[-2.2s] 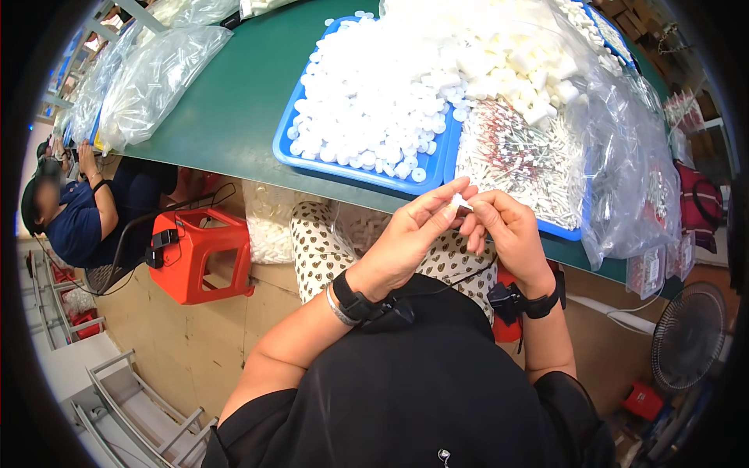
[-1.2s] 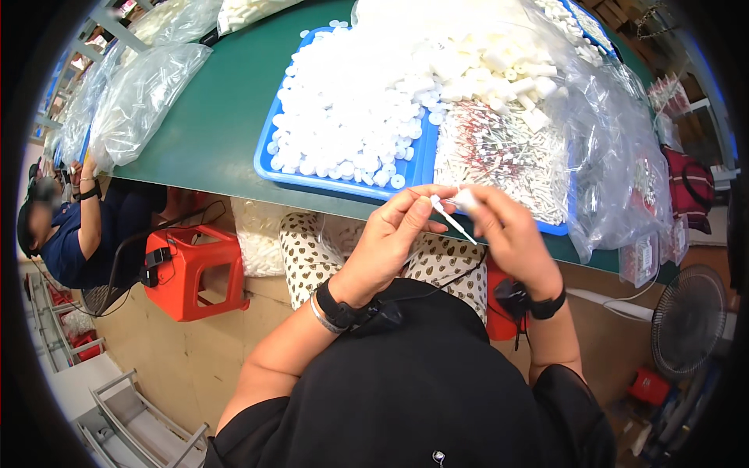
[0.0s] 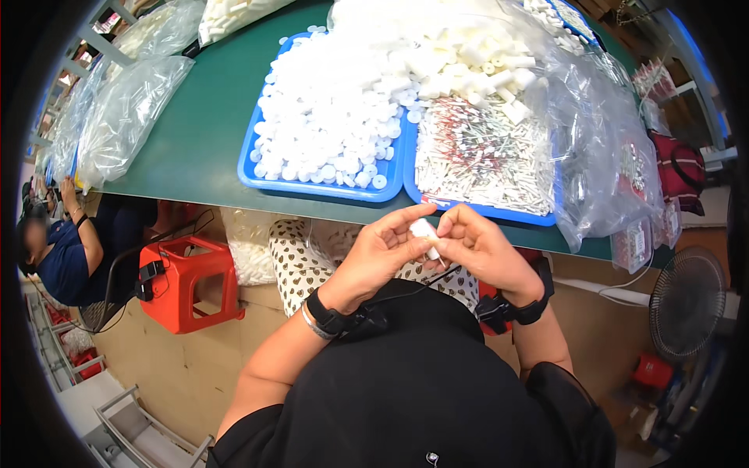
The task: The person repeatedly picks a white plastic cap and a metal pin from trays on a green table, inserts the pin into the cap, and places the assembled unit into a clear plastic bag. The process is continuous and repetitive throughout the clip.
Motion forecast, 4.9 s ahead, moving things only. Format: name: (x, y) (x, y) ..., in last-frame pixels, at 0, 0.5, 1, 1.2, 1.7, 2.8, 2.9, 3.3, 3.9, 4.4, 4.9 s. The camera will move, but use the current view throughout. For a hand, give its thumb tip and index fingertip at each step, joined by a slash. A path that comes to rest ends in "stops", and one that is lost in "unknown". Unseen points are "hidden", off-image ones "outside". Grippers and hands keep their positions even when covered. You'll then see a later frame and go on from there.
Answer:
white applicator pin with round cap: (437, 255) (443, 252) (437, 230) hidden hidden hidden hidden hidden hidden hidden hidden
white cylindrical cap: (424, 235) (416, 239) (408, 223) (408, 225) (410, 224) (402, 235) (401, 225) (404, 228) (384, 242) (366, 249) hidden
clear plastic tube: hidden (565, 156) (451, 224) (443, 225) (442, 226) hidden hidden hidden hidden hidden hidden
left hand: (427, 236)/(432, 209) (418, 227)/(432, 227) (409, 208)/(419, 213) (409, 212)/(419, 214) (414, 219)/(417, 209) (389, 212)/(420, 196) (380, 205)/(412, 190) (377, 209)/(413, 196) (367, 221)/(395, 226) (348, 220)/(367, 236) (371, 231)/(378, 236)
right hand: (443, 236)/(444, 232) (554, 182)/(557, 170) (458, 235)/(461, 212) (445, 234)/(446, 211) (429, 239)/(433, 219) (404, 240)/(404, 224) (398, 236)/(402, 218) (397, 237)/(404, 220) (382, 244)/(377, 231) (379, 261)/(380, 242) (485, 181)/(484, 173)

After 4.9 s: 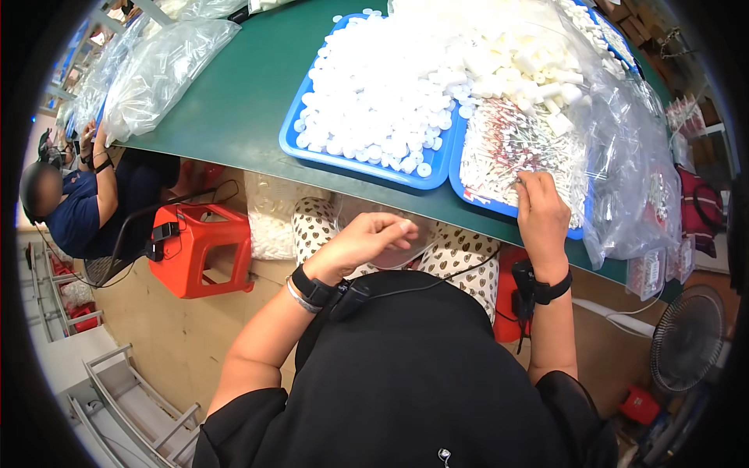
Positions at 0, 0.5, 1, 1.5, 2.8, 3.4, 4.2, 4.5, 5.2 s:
small round white cap: hidden hidden hidden (455, 186) (461, 191) (461, 198) (434, 170) (436, 172) (453, 188)
thin white applicator pin: hidden (518, 190) (495, 191) (477, 205) (484, 208) (468, 202) (463, 188) (464, 189) (474, 204)
left hand: (407, 217)/(412, 224) (419, 153)/(416, 143) (436, 141)/(437, 125) (442, 172)/(462, 175) (453, 184)/(464, 180) (448, 190)/(464, 192) (421, 164)/(438, 160) (425, 166)/(439, 161) (445, 185)/(460, 177)
right hand: (523, 187)/(524, 178) (518, 197)/(527, 188) (499, 198)/(505, 196) (488, 212)/(486, 216) (490, 216)/(498, 213) (469, 207)/(470, 211) (487, 204)/(492, 200) (488, 207)/(494, 203) (559, 135)/(558, 133)

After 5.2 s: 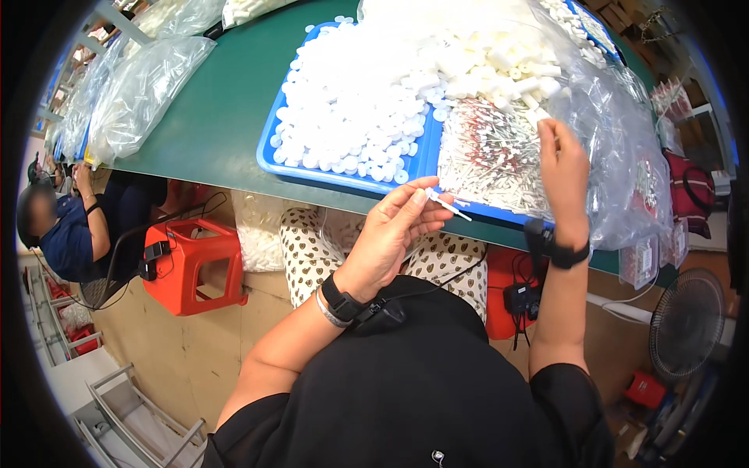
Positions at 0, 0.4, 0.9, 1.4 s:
thin white applicator pin: (453, 208) (448, 218) (455, 226) hidden
white cylindrical cap: (538, 117) (539, 118) (465, 204) (452, 221)
left hand: (422, 191)/(438, 181) (418, 187)/(437, 185) (426, 194)/(447, 194) (442, 216)/(450, 198)
right hand: (538, 131)/(537, 129) (539, 127)/(544, 121) (463, 221)/(473, 212) (458, 229)/(465, 220)

